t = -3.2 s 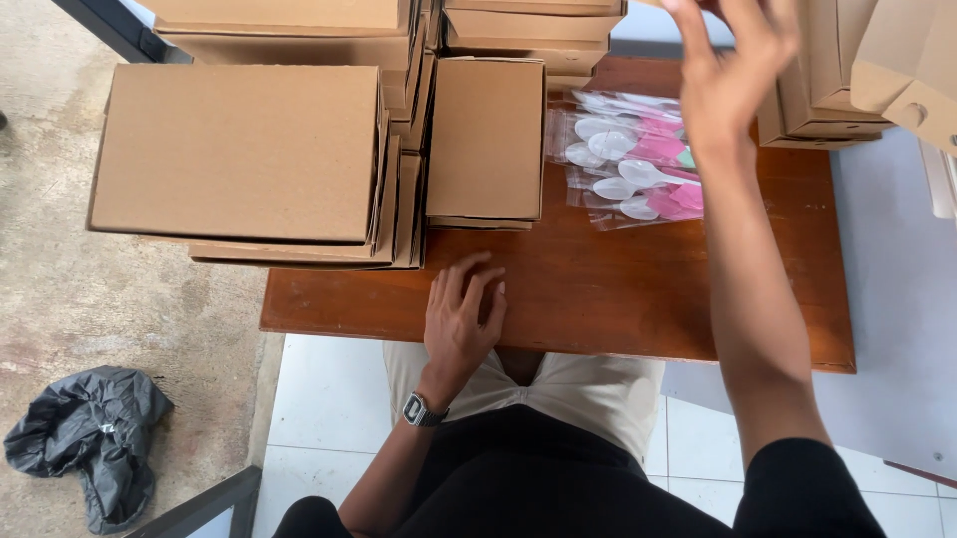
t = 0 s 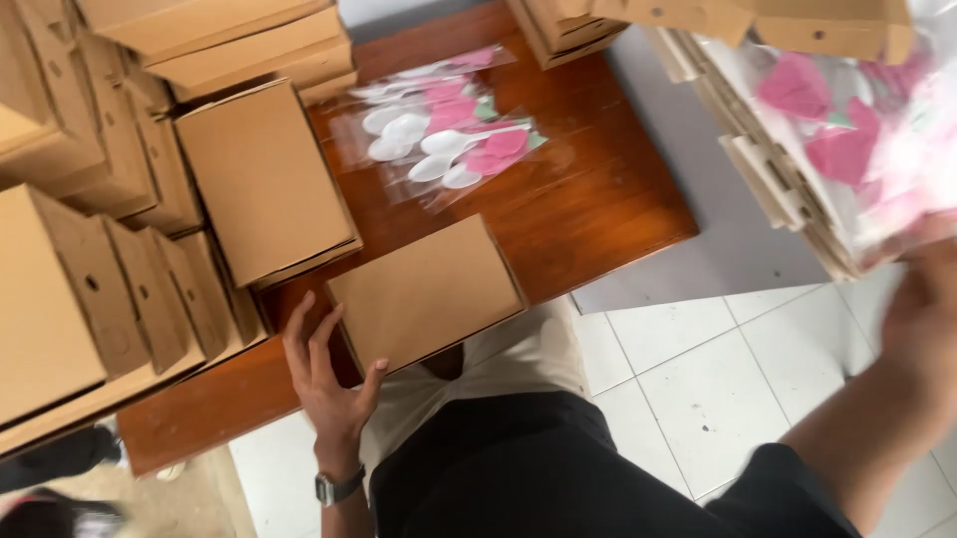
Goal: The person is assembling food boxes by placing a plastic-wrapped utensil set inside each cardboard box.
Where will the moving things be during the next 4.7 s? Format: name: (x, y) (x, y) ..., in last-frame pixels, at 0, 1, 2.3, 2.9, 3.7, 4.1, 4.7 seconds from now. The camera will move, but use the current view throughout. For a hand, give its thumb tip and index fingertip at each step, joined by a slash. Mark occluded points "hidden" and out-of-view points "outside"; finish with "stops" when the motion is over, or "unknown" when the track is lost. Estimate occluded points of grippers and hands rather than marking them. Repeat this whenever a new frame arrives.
small brown cardboard food box: (426, 294) (392, 302) stops
plastic-wrapped spoon and pink napkin set: hidden (317, 270) (364, 270) (317, 292) (364, 299) (317, 263) (293, 304)
left hand: (393, 350)/(345, 308) (411, 314)/(395, 290) (426, 326)/(413, 306) (424, 328)/(390, 273) (428, 326)/(421, 309) (398, 277)/(383, 243) (382, 277)/(385, 264)
right hand: (924, 219)/(939, 201) (428, 315)/(424, 304) (455, 310)/(446, 300) (439, 330)/(437, 303) (444, 280)/(457, 286) (419, 258)/(410, 244) (426, 262)/(410, 278)

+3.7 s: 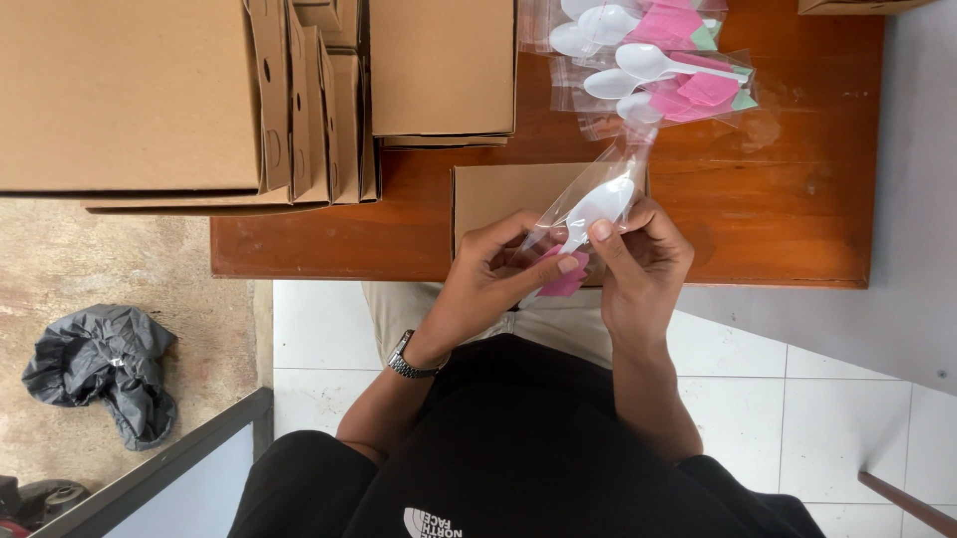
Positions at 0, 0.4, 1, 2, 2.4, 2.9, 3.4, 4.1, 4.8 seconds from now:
plastic-wrapped spoon and pink napkin set: (589, 224) (579, 158) (530, 198) (741, 236) (741, 236) (741, 236) (741, 236) (811, 235) (502, 262)
left hand: (568, 265)/(565, 243) (563, 198)/(562, 153) (541, 191)/(551, 178) (504, 290)/(468, 177) (503, 302)/(445, 159) (490, 311)/(480, 222) (489, 325)/(471, 171) (491, 324)/(464, 172) (492, 326)/(456, 168)
right hand: (601, 222)/(612, 235) (591, 186)/(589, 167) (599, 195)/(574, 206) (612, 268)/(604, 244) (593, 298)/(579, 228) (693, 133)/(666, 109) (704, 219)/(748, 175) (817, 250)/(846, 206) (526, 304)/(534, 267)

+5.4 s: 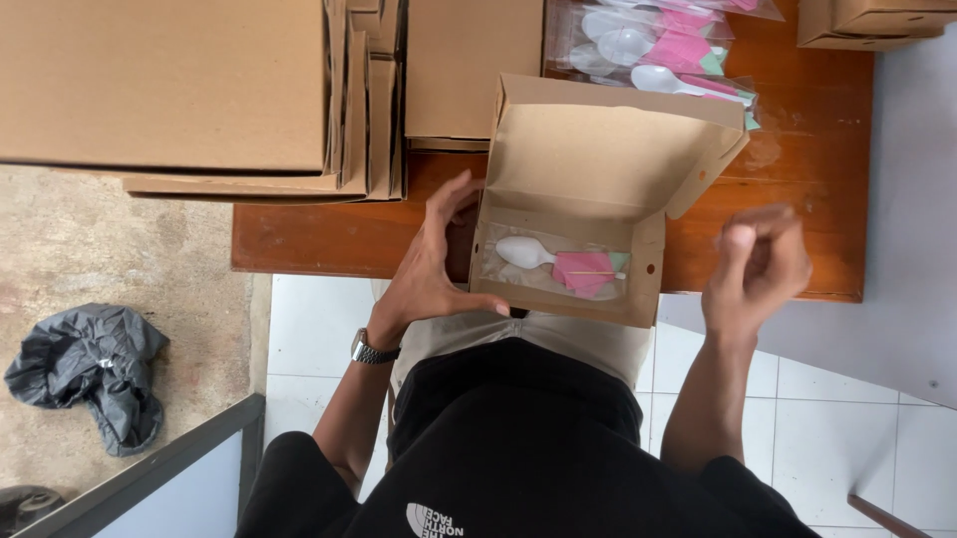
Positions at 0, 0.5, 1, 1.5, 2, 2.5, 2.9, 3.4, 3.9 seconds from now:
small brown cardboard food box: (573, 236) (589, 224) (592, 218) (587, 213) (575, 215) (612, 224) (610, 217) stops
left hand: (510, 318)/(467, 183) (503, 224)/(486, 174) (489, 278)/(488, 180) (508, 256)/(499, 193) (497, 252)/(481, 199) (559, 298)/(547, 252) (552, 288)/(546, 246) stops
right hand: (739, 225)/(721, 244) (709, 213)/(705, 192) (699, 253)/(690, 203) (681, 255)/(675, 223) (651, 262)/(652, 237) (549, 310)/(555, 270) (543, 281)/(551, 256) (538, 277)/(546, 257) (544, 274)/(547, 269)

